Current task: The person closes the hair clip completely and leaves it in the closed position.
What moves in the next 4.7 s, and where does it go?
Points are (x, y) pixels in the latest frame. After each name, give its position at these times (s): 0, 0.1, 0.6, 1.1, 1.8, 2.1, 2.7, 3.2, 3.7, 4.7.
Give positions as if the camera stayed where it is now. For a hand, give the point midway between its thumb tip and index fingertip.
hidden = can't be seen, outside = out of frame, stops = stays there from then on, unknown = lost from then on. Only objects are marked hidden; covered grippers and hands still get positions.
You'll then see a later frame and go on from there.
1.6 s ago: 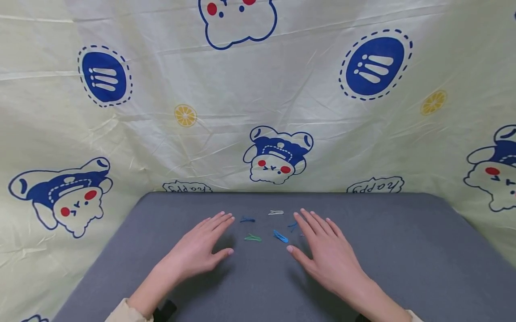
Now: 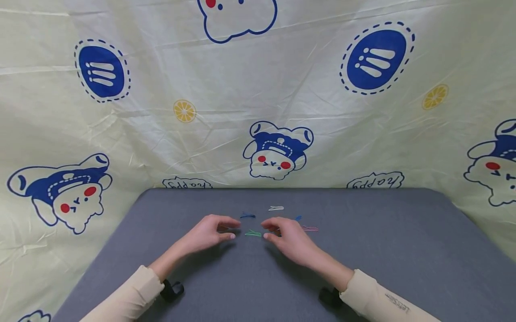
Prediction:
green snap hair clip: (254, 233) (254, 233) (254, 233) (252, 233) (253, 234) (252, 233) (256, 229) (264, 224) (273, 225) (285, 236)
left hand: (247, 229) (248, 230) (250, 230) (252, 230) (251, 230) (250, 229) (251, 225) (254, 223) (263, 225) (271, 238)
right hand: (272, 229) (270, 230) (267, 230) (265, 233) (266, 233) (266, 232) (268, 226) (276, 224) (286, 226) (301, 235)

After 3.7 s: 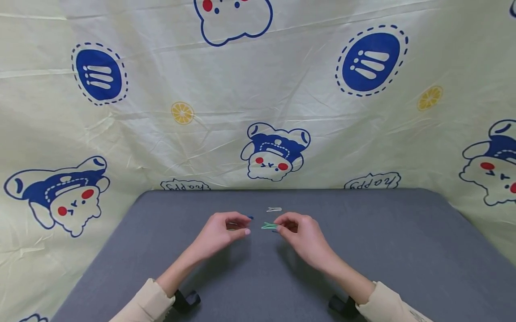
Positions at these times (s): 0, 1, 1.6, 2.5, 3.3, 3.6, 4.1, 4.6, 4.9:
green snap hair clip: (270, 226) (282, 237) (288, 248) (285, 253) (278, 260) (276, 261) (276, 261) (276, 264) (276, 268)
left hand: (261, 226) (269, 239) (274, 250) (279, 252) (285, 257) (282, 261) (281, 261) (279, 263) (281, 266)
right hand: (283, 227) (298, 236) (305, 246) (300, 250) (294, 260) (291, 260) (289, 258) (288, 262) (289, 264)

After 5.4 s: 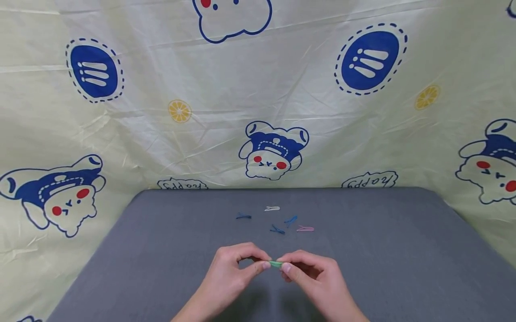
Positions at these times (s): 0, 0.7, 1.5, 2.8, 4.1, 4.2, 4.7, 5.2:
green snap hair clip: (276, 264) (275, 260) (267, 253) (254, 246) (250, 256) stops
left hand: (282, 261) (279, 260) (270, 254) (256, 246) (251, 255) (251, 255) (250, 253) (258, 243)
right hand: (289, 261) (289, 256) (277, 255) (267, 247) (263, 256) (263, 256) (263, 256) (265, 250)

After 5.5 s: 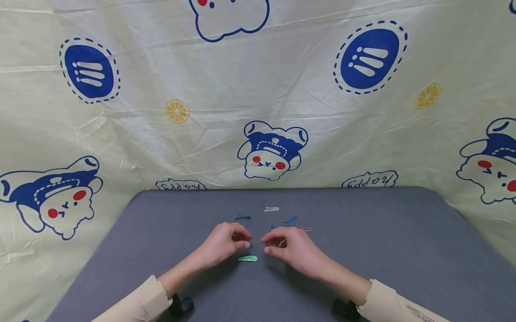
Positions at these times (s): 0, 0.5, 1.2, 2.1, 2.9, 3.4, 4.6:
bright blue snap hair clip: (274, 228) (274, 228) (274, 228) (275, 231) (276, 233) (275, 232) (279, 245)
left hand: (260, 240) (269, 232) (274, 230) (274, 230) (273, 231) (270, 229) (275, 246)
right hand: (272, 244) (290, 235) (291, 232) (288, 231) (289, 233) (287, 233) (293, 243)

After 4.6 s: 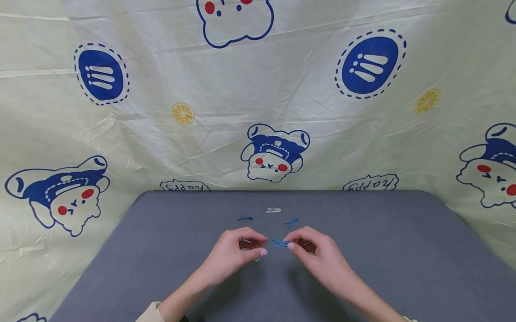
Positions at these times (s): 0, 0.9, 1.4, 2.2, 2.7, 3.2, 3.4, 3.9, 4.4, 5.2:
bright blue snap hair clip: (281, 243) (284, 262) (281, 267) (280, 268) (278, 264) (279, 260) (280, 258) (280, 252) (280, 248) (277, 247)
left hand: (277, 245) (288, 262) (288, 266) (285, 269) (283, 265) (285, 261) (285, 261) (282, 253) (281, 250) (278, 249)
right hand: (294, 243) (299, 260) (293, 265) (291, 264) (292, 261) (294, 258) (295, 256) (292, 251) (290, 248) (289, 248)

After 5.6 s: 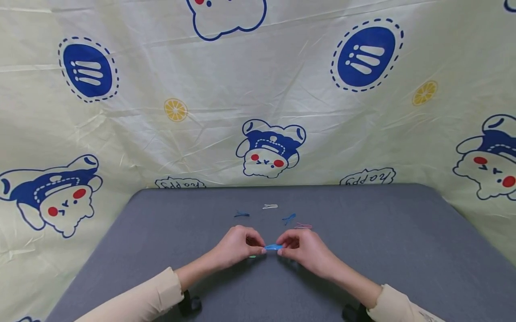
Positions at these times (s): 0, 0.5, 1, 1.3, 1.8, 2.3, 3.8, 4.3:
left hand: (275, 248) (274, 251) (274, 254) (274, 254) (273, 254) (273, 253) (287, 223) (290, 221)
right hand: (285, 247) (284, 249) (285, 252) (284, 253) (286, 253) (286, 252) (302, 218) (303, 212)

